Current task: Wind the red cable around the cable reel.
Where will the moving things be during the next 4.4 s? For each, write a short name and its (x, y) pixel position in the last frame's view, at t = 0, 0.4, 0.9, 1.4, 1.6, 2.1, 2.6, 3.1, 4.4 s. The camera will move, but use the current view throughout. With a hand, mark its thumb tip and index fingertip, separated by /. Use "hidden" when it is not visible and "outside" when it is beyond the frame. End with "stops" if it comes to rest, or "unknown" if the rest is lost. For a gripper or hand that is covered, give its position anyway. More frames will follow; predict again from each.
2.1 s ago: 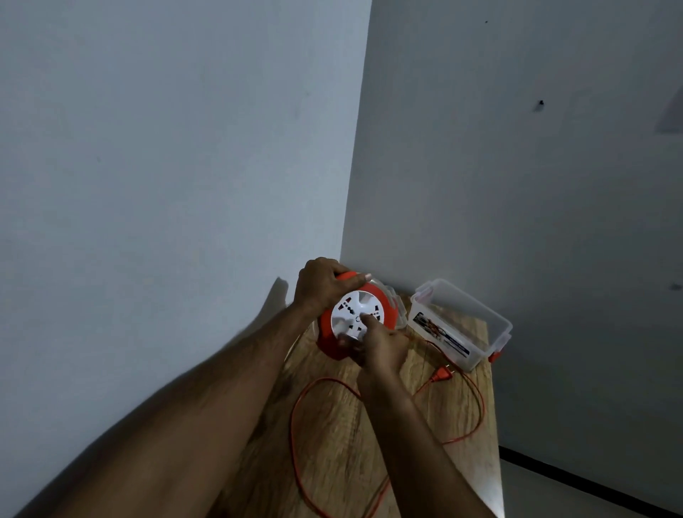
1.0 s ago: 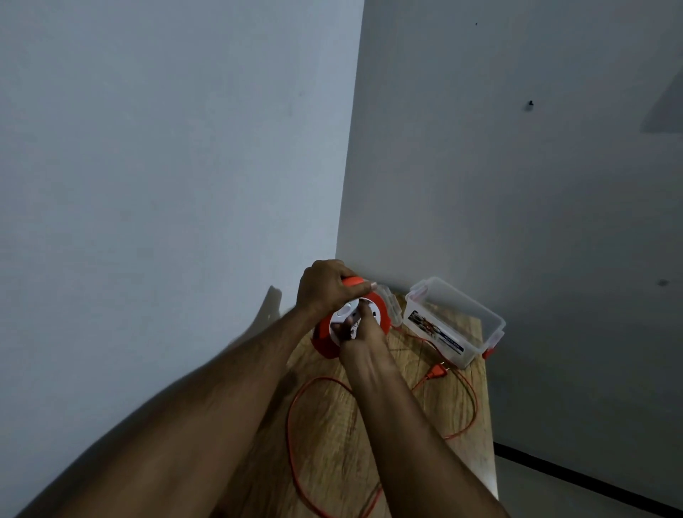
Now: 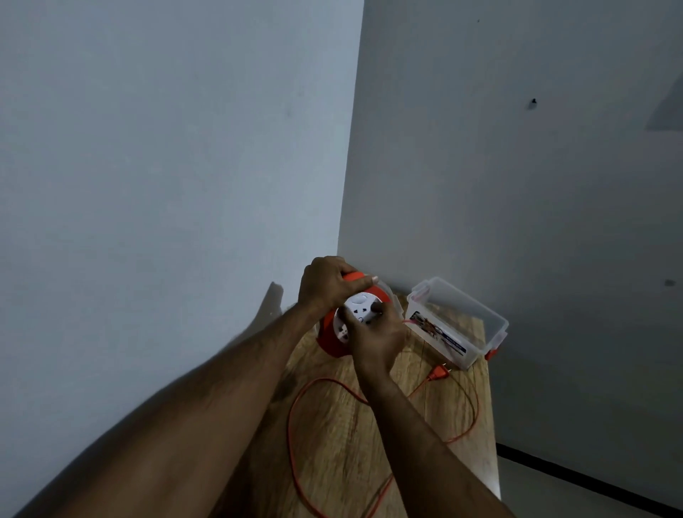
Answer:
right hand: (342, 303)/(371, 299) (359, 300)/(359, 320) (335, 317)/(367, 298) (360, 294)/(369, 310) (364, 301)/(358, 315) (340, 312)/(367, 296) (348, 296)/(375, 302) (371, 303)/(382, 300) (364, 314)/(371, 316)

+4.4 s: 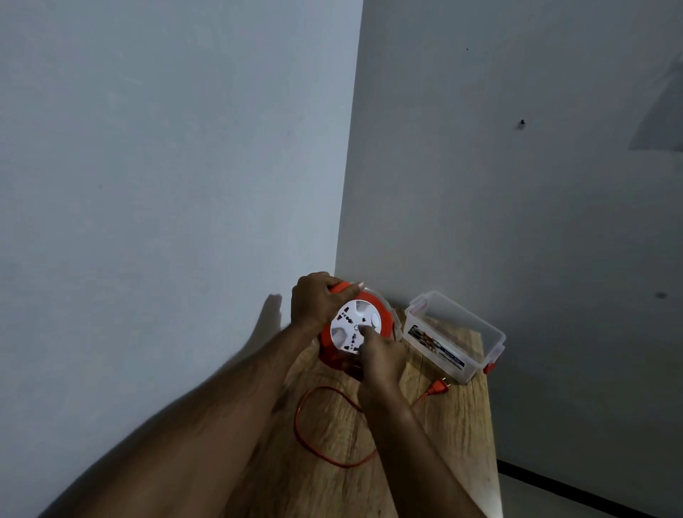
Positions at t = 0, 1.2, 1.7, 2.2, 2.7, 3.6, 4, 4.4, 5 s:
right hand: (362, 328)/(369, 330) (361, 312)/(356, 331) (332, 333)/(366, 310) (347, 312)/(373, 317) (368, 327)/(374, 326) (352, 309)/(371, 322) (364, 317)/(367, 326) (338, 323)/(368, 307) (361, 294)/(364, 325)

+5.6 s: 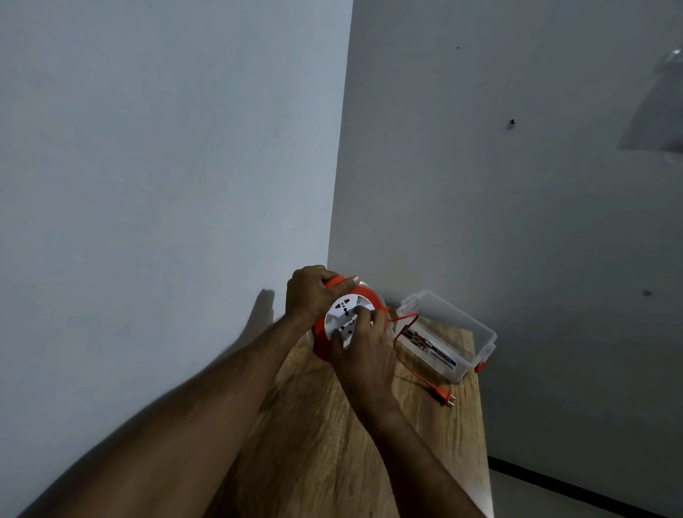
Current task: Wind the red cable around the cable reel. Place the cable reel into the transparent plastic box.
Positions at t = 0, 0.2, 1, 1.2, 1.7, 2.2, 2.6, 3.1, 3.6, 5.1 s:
red and white cable reel with red cable: (348, 318) (349, 318) (349, 323) (346, 322) (348, 322) (353, 326) (348, 320) (351, 319) (354, 321) (347, 339)
left hand: (356, 273)/(339, 286) (359, 273)/(344, 284) (357, 279)/(340, 290) (352, 276)/(334, 292) (359, 277)/(342, 289) (366, 285)/(349, 289) (351, 273)/(336, 287) (359, 274)/(343, 289) (364, 278)/(347, 286) (328, 296)/(326, 321)
right hand: (328, 331)/(360, 309) (328, 317)/(364, 299) (355, 306)/(358, 325) (350, 314)/(369, 308) (326, 318)/(356, 302) (362, 309)/(358, 334) (349, 320)/(369, 308) (328, 320)/(357, 301) (354, 299)/(365, 325) (372, 331)/(377, 323)

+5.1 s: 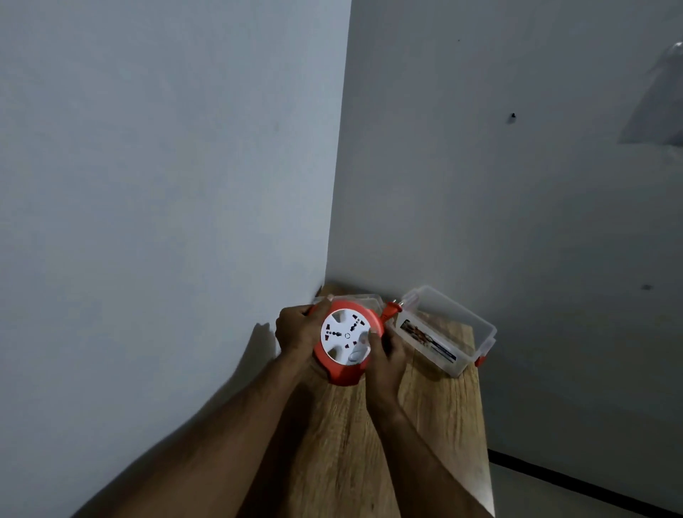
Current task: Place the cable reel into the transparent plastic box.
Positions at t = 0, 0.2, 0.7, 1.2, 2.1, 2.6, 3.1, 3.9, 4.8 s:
red and white cable reel with red cable: (347, 337) (337, 358) (310, 410) (300, 429) (305, 444) stops
transparent plastic box: (444, 331) (444, 331) (444, 331) (444, 331) (444, 331) (443, 328) (442, 335) (445, 342) (434, 430)
left hand: (327, 294)/(326, 318) (315, 320)/(314, 341) (298, 382)/(286, 375) (294, 407)/(283, 400) (319, 358)/(307, 347) (400, 315)/(390, 302) (409, 295)/(398, 290) (411, 309)/(410, 309) (391, 410)/(382, 400)
right hand: (373, 329)/(377, 321) (356, 353)/(360, 343) (332, 402)/(334, 388) (323, 422)/(329, 407) (364, 396)/(381, 383) (449, 354)/(465, 346) (468, 346)/(491, 344) (482, 366)/(502, 350) (495, 465)/(511, 436)

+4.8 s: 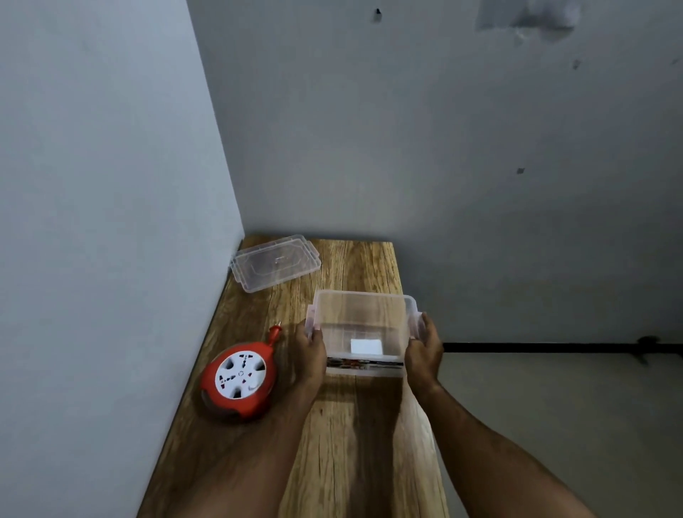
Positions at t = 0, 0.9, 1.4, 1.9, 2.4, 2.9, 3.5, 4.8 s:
red and white cable reel with red cable: (240, 377) (240, 377) (240, 377) (236, 381) (224, 367) (314, 307) (364, 327) (356, 341)
left hand: (316, 326)/(309, 320) (257, 325)/(244, 321) (194, 365)/(180, 359) (212, 370)/(194, 364) (199, 368)/(179, 359) (295, 290)/(280, 276) (347, 310)/(337, 290) (335, 332)/(335, 315)
right hand: (414, 343)/(424, 317) (359, 327)/(371, 302) (263, 346)/(274, 323) (247, 362)/(261, 342) (225, 349)/(242, 310) (324, 296)/(367, 268) (374, 318)/(407, 296) (371, 316)/(378, 323)

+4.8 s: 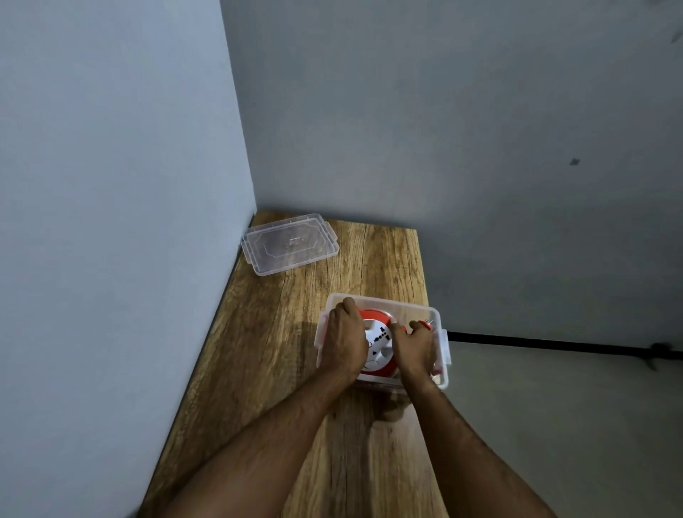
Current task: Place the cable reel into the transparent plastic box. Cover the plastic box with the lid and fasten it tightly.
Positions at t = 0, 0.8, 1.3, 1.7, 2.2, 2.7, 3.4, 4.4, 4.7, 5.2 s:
red and white cable reel with red cable: (376, 342) (347, 345) stops
transparent plastic lid: (290, 244) (290, 244) (290, 244) (291, 242) (292, 248) (297, 248) (342, 249) (359, 327) stops
left hand: (354, 332)/(355, 313) (322, 298)/(319, 277) (265, 247)/(248, 233) (256, 238)/(236, 231) (260, 242)/(248, 238) (258, 242)/(252, 234) (282, 247)/(277, 231) (306, 320)/(299, 336) (307, 320)/(294, 326) (335, 332)/(325, 291)
right hand: (395, 318)/(401, 324) (376, 314)/(385, 327) (347, 247)/(358, 242) (335, 222)/(347, 217) (325, 230)/(334, 225) (342, 238)/(336, 229) (398, 262)/(394, 244) (420, 327)/(428, 321) (416, 325)/(419, 326) (412, 326)/(411, 336)

